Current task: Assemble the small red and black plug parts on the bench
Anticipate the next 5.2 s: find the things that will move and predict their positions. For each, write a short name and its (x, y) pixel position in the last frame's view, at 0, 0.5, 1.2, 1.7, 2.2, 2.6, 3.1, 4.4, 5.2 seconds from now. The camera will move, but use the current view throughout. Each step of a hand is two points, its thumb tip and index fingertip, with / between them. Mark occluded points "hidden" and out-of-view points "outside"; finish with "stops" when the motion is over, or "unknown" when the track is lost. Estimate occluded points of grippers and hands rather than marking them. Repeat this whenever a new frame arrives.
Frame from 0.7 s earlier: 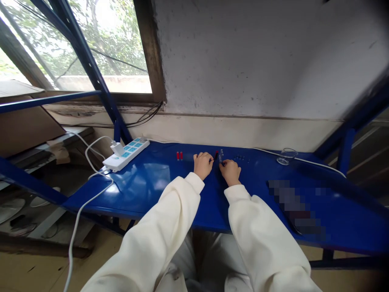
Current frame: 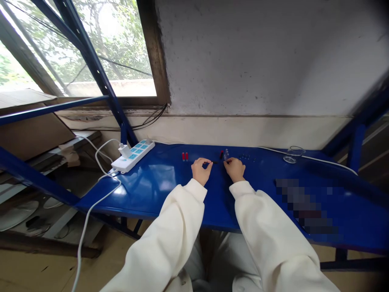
small black plug: (212, 161) (211, 161) (211, 161) (214, 163) (215, 164) (214, 164) (213, 163) (192, 156) (191, 156)
clear plastic plug sleeve: (227, 161) (216, 162) (216, 162) (217, 164) (217, 164) (216, 164) (214, 163) hidden hidden
left hand: (211, 163)/(211, 163) (208, 160)/(208, 161) (209, 161)/(210, 158) (210, 165)/(216, 156) (212, 169)/(217, 158) (211, 169)/(215, 158) (211, 162)/(212, 159) (191, 153)/(191, 154) (189, 152)/(190, 154)
right hand: (225, 162)/(227, 162) (219, 165)/(220, 166) (219, 167)/(219, 168) (219, 167)/(219, 168) (219, 166)/(220, 167) (218, 165)/(220, 167) (217, 166)/(217, 168) (214, 165)/(213, 164) (215, 164)/(214, 165)

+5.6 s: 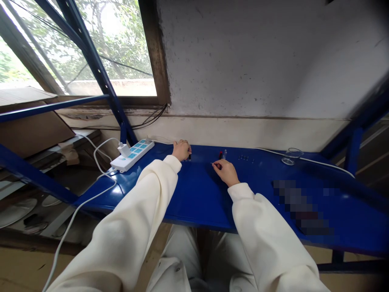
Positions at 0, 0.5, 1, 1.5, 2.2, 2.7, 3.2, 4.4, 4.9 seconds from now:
small black plug: (219, 157) (219, 157) (218, 156) (216, 155) (210, 162) (211, 161) (210, 161) (214, 162) (215, 163)
clear plastic plug sleeve: hidden hidden hidden hidden (225, 157) (216, 159) (215, 162) stops
left hand: (190, 152)/(190, 153) (205, 151)/(206, 149) (218, 161)/(223, 152) (215, 157)/(216, 156) (211, 162)/(210, 161) (209, 161)/(208, 161) (206, 159)/(205, 159) (212, 165)/(216, 156) (212, 165)/(217, 157)
right hand: (214, 164)/(214, 165) (225, 164)/(224, 166) (226, 164)/(227, 163) (226, 162)/(228, 161) (224, 159)/(226, 160) (218, 164)/(220, 166) (217, 166)/(219, 168) (218, 163)/(220, 165) (218, 162)/(220, 165)

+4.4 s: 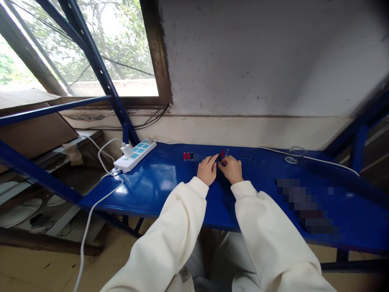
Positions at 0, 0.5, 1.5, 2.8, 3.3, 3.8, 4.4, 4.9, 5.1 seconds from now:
small black plug: (217, 161) (217, 162) (216, 162) (196, 156) stops
left hand: (215, 164)/(218, 155) (214, 165)/(219, 156) (215, 161)/(216, 159) (195, 152)/(196, 152) (195, 152)/(195, 152) (195, 154)/(196, 153) (219, 160)/(222, 148) (222, 156)/(222, 153) (221, 156)/(221, 154)

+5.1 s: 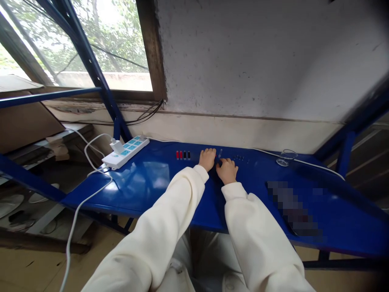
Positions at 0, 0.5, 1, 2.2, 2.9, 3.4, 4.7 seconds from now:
small red plug: (212, 158) (209, 161) (207, 161) (204, 160) (204, 160) (202, 160) (196, 156)
clear plastic plug sleeve: (221, 152) (221, 152) (221, 152) (209, 163) (213, 155) (209, 159) hidden
left hand: (214, 156)/(215, 155) (206, 161)/(205, 161) (204, 162)/(202, 162) (202, 161)/(199, 161) (202, 161)/(199, 161) (199, 160)/(199, 159) (184, 160)/(183, 158)
right hand: (219, 164)/(220, 161) (214, 162)/(217, 158) (215, 160)/(217, 156) (211, 168)/(209, 165) (218, 158)/(216, 157) (213, 158)/(212, 160) (194, 160)/(196, 161)

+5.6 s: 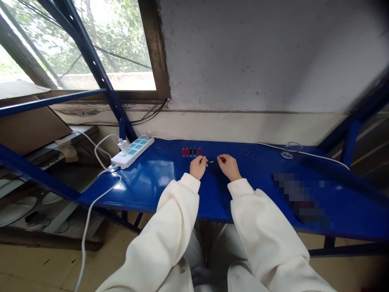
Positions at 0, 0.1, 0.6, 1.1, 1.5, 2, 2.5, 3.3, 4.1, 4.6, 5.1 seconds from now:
small red plug: (200, 152) (200, 152) (200, 152) (200, 152) (200, 152) (200, 152) (200, 152) (208, 152) (210, 154) stops
left hand: (206, 158)/(208, 163) (205, 158)/(207, 163) (204, 157)/(206, 163) (204, 157)/(206, 163) (204, 158)/(206, 163) (203, 156)/(205, 161) (191, 154)/(194, 157) (210, 155)/(204, 144) (208, 154)/(207, 153) stops
right hand: (219, 158)/(217, 159) (218, 160)/(216, 161) (217, 161)/(214, 162) (217, 161)/(214, 162) (216, 161)/(214, 163) (216, 161)/(213, 162) (202, 158)/(204, 156) (208, 153)/(208, 153) (218, 151)/(216, 162) (215, 152)/(214, 160) (214, 153)/(213, 163)

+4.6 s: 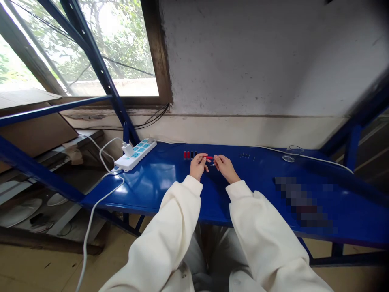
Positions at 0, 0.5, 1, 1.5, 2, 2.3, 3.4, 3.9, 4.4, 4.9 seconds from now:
small red plug: (210, 157) (211, 159) (212, 161) (207, 163) (207, 163) (218, 152) stops
clear plastic plug sleeve: (214, 157) (213, 158) (209, 154) (209, 158) (211, 163) (215, 154) hidden (224, 151) stops
left hand: (207, 156)/(207, 156) (209, 156)/(209, 157) (210, 157)/(210, 159) (206, 155)/(207, 159) (205, 155)/(206, 160) (205, 157)/(206, 161) (211, 161)/(211, 166) (211, 161)/(211, 166) (207, 159)/(208, 163) (189, 156)/(190, 159)
right hand: (216, 155)/(215, 163) (215, 156)/(215, 166) (216, 155)/(213, 159) (207, 165)/(207, 167) (206, 167)/(209, 169) (215, 154)/(217, 157) (219, 153)/(221, 154) (222, 154)/(222, 155) (223, 156)/(225, 152) (200, 160)/(200, 158)

